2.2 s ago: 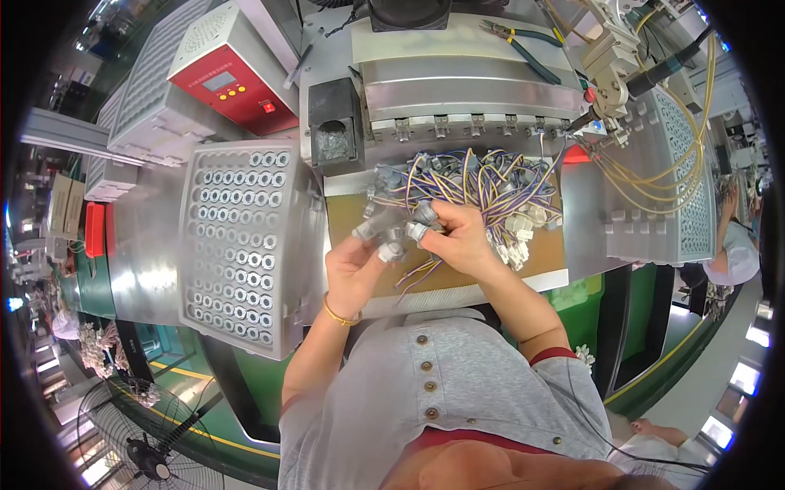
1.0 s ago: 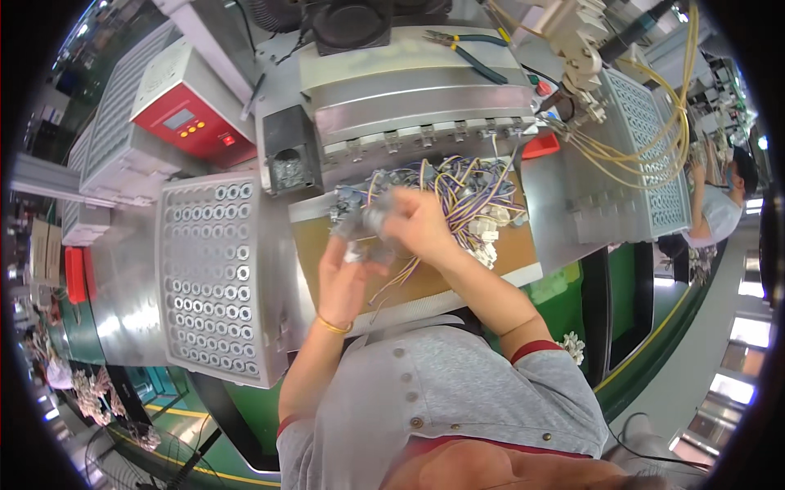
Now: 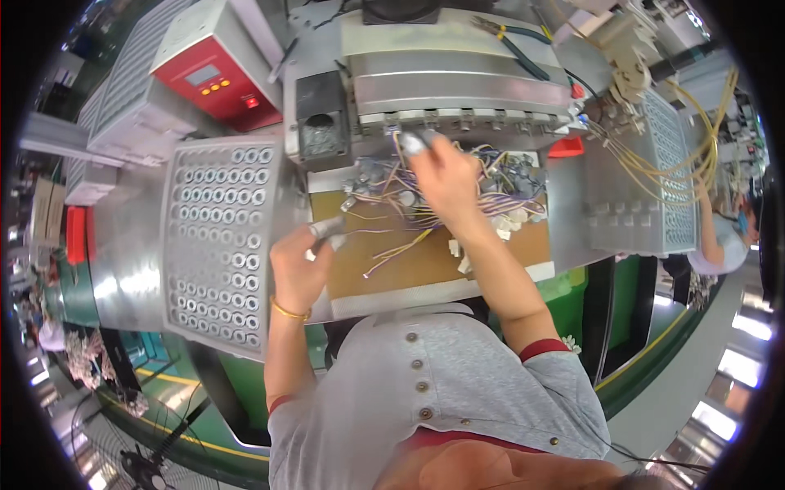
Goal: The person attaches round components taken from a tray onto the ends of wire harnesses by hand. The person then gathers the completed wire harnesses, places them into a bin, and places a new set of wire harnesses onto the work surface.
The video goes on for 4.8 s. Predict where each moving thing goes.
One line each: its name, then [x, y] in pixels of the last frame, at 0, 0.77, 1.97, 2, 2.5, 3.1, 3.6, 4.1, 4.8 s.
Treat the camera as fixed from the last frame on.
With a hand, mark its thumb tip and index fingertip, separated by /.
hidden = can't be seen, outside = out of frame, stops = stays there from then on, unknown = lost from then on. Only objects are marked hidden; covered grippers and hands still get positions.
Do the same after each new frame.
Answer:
purple-yellow wire harness: hidden [396, 224] [396, 232] [398, 231] [445, 161] hidden hidden hidden [436, 150]
purple-yellow wire harness: hidden hidden hidden hidden hidden [400, 230] [369, 223] [390, 245] [395, 234]
round metal component: [238, 156] [222, 160] [367, 227] [369, 226] [439, 138] hidden hidden hidden [431, 128]
round metal component: [251, 154] [251, 154] [251, 154] [251, 154] [251, 154] [251, 154] [251, 154] [251, 159] [361, 229]
left hand: [330, 240]/[334, 221] [232, 158]/[219, 147] [360, 229]/[366, 207] [364, 231]/[369, 207] [411, 251]/[415, 237] [363, 248]/[368, 234] [317, 242]/[319, 225] [270, 185]/[262, 165] [361, 240]/[357, 216]
right hand: [413, 156]/[422, 160] [391, 222]/[385, 217] [388, 235]/[385, 226] [391, 235]/[385, 225] [449, 143]/[454, 151] [438, 196]/[435, 189] [413, 235]/[406, 217] [398, 254]/[400, 247] [391, 229]/[395, 230]

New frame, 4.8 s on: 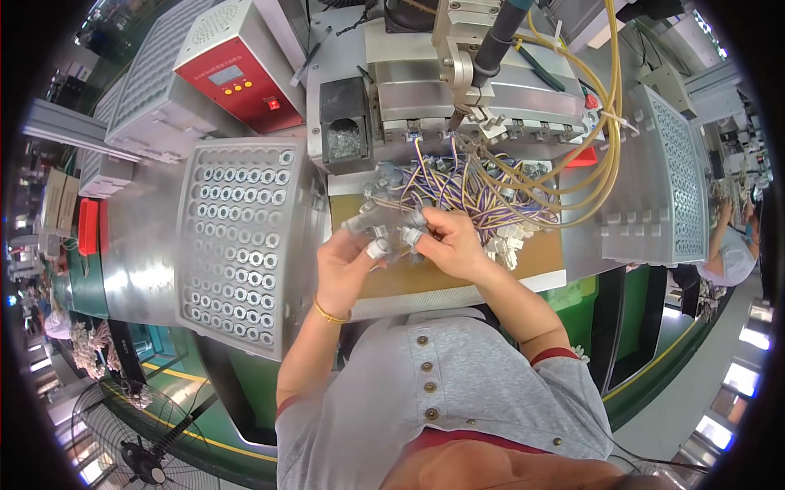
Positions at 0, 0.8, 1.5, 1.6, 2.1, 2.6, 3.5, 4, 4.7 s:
purple-yellow wire harness: [415, 238] [420, 241] [496, 175] [495, 171] [492, 163] [488, 154] stops
purple-yellow wire harness: hidden hidden hidden hidden [409, 245] [429, 241] [438, 238] [441, 244] [463, 229]
round metal component: [380, 232] [396, 237] [500, 152] [495, 149] [491, 142] [486, 135] stops
round metal component: [286, 158] [286, 158] [286, 158] [286, 158] [286, 158] [274, 159] [413, 238] [422, 238] [458, 220]
left hand: [381, 242]/[377, 219] [385, 242]/[387, 223] [375, 253]/[385, 241] [370, 257]/[382, 242] [383, 255]/[390, 235] [272, 161]/[262, 158] [409, 255]/[406, 221] [416, 249]/[418, 224] [450, 251]/[454, 213]
right hand: [410, 232]/[413, 234] [407, 244]/[404, 237] [497, 154]/[496, 161] [494, 151]/[489, 156] [434, 247]/[431, 232] [439, 246]/[433, 237] [435, 237]/[437, 238] [433, 251]/[436, 248] [459, 239]/[463, 228]

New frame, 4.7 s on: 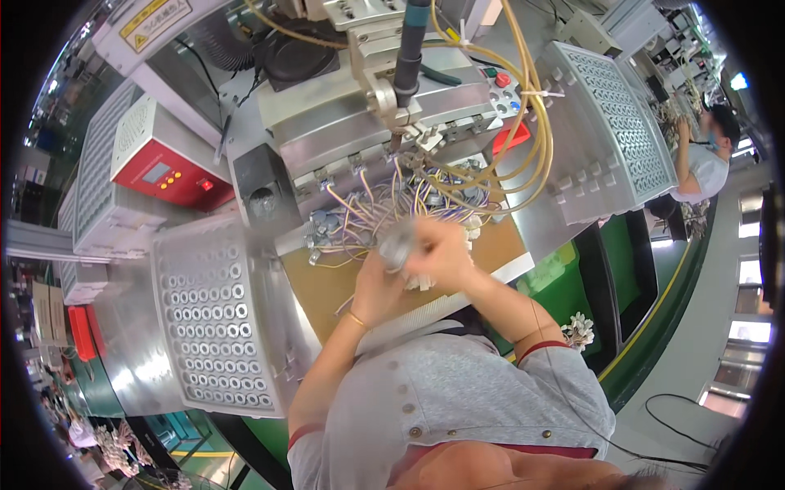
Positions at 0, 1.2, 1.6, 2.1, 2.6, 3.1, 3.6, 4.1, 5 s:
purple-yellow wire harness: [405, 251] [356, 265] [352, 253] [384, 255] [390, 278] [383, 267] [442, 191] hidden hidden
purple-yellow wire harness: hidden hidden hidden hidden hidden hidden [369, 285] [354, 288] [371, 281]
round metal component: [395, 245] [347, 269] [358, 264] [373, 256] [374, 271] [371, 268] hidden hidden hidden
left hand: [404, 274]/[396, 237] [358, 284]/[352, 260] [355, 275]/[337, 240] [374, 284]/[364, 239] [388, 304]/[362, 256] [363, 295]/[356, 263] [323, 316]/[313, 298] [320, 325]/[314, 308] [189, 270]/[177, 262]
right hand: [399, 264]/[400, 253] [511, 120]/[515, 99] [514, 128]/[516, 116] [387, 259]/[385, 258] [390, 258]/[385, 258] [391, 271]/[397, 268] [452, 159]/[451, 152] [457, 175]/[452, 173] [377, 293]/[371, 288]

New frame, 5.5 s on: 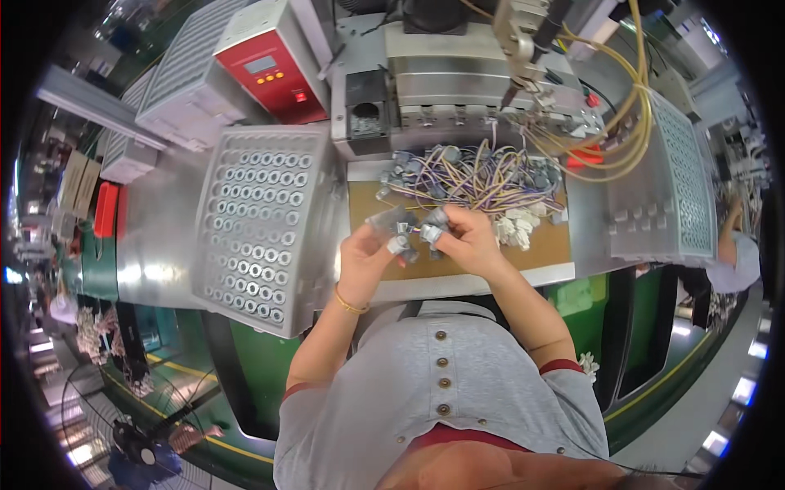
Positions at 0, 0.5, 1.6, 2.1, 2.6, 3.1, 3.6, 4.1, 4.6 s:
purple-yellow wire harness: [426, 230] [450, 239] [524, 151] hidden hidden hidden hidden hidden hidden
round metal component: [402, 228] [438, 232] [542, 129] hidden hidden hidden hidden hidden hidden
left hand: [402, 240]/[400, 215] [422, 248]/[422, 223] [471, 232]/[480, 200] [472, 234]/[475, 204] [469, 234]/[472, 206] [478, 234]/[483, 204] stops
right hand: [431, 232]/[432, 232] [441, 243]/[445, 238] [539, 138]/[533, 143] [594, 143]/[601, 134] [559, 169]/[559, 160] [516, 138]/[515, 152] [563, 159]/[564, 149] [595, 142]/[597, 127] [525, 160]/[530, 152]

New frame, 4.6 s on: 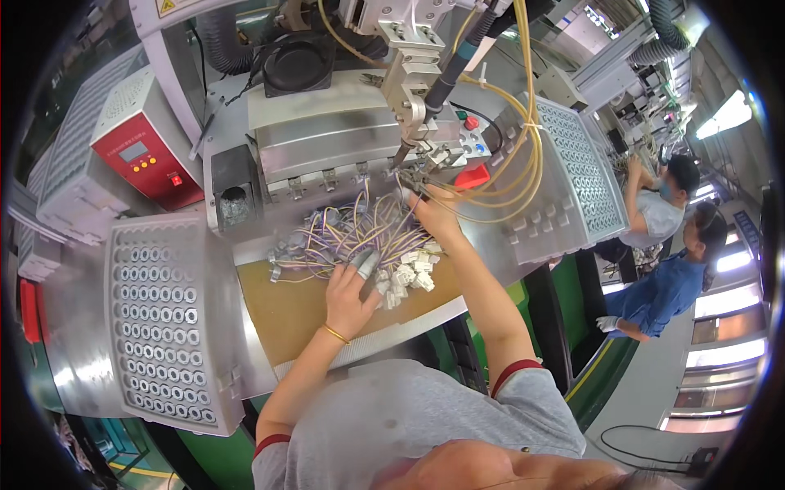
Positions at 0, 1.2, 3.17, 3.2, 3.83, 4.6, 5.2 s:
left hand: [379, 288]/[376, 257] [345, 317]/[346, 308] [332, 314]/[334, 304] [316, 314]/[329, 307] outside [304, 475]/outside [313, 295]/[343, 302]
right hand: [409, 201]/[413, 192] [384, 185]/[391, 180] [457, 223]/[458, 229] [458, 223]/[459, 228] [461, 222]/[460, 223] [487, 159]/[497, 149] [474, 166]/[478, 151]

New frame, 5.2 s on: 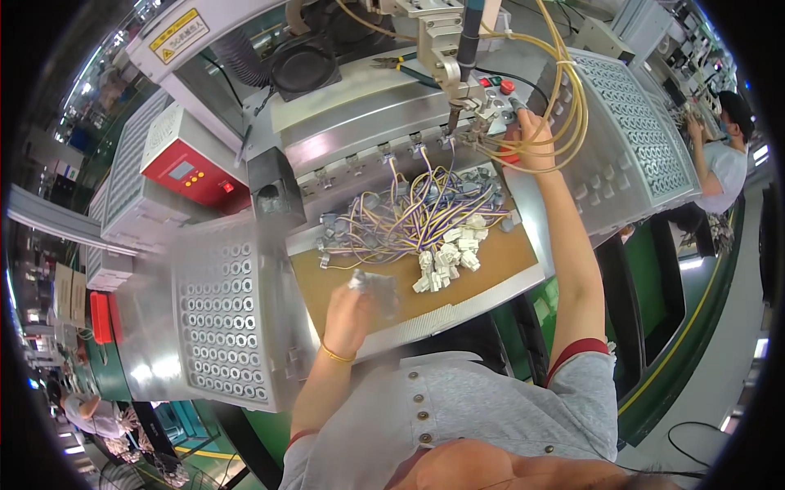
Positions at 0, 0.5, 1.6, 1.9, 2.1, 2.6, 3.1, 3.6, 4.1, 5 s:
bundle of purple-yellow wire harnesses: [417, 220] [417, 220] [417, 220] [409, 222] [411, 222] [410, 273] [369, 339] [254, 489] hidden hidden
small bunch of wires with white plugs: [599, 358] [599, 358] [599, 358] [599, 358] hidden hidden hidden hidden hidden [580, 350]
left hand: [349, 277]/[382, 283] [392, 278]/[384, 268] [382, 275]/[378, 266] [420, 240]/[402, 226] [419, 231]/[405, 224] [409, 294]/[367, 256] [335, 332]/[303, 288] [234, 483]/[218, 474] [306, 450]/[288, 444] [374, 386]/[375, 371]
right hand: [519, 132]/[519, 116] [516, 128]/[515, 115] [457, 175]/[451, 176] [471, 222]/[477, 212] [446, 250]/[433, 229] [473, 199]/[463, 180] [485, 178]/[482, 181] [487, 170]/[483, 168] [586, 233]/[583, 236] [591, 349]/[589, 351]

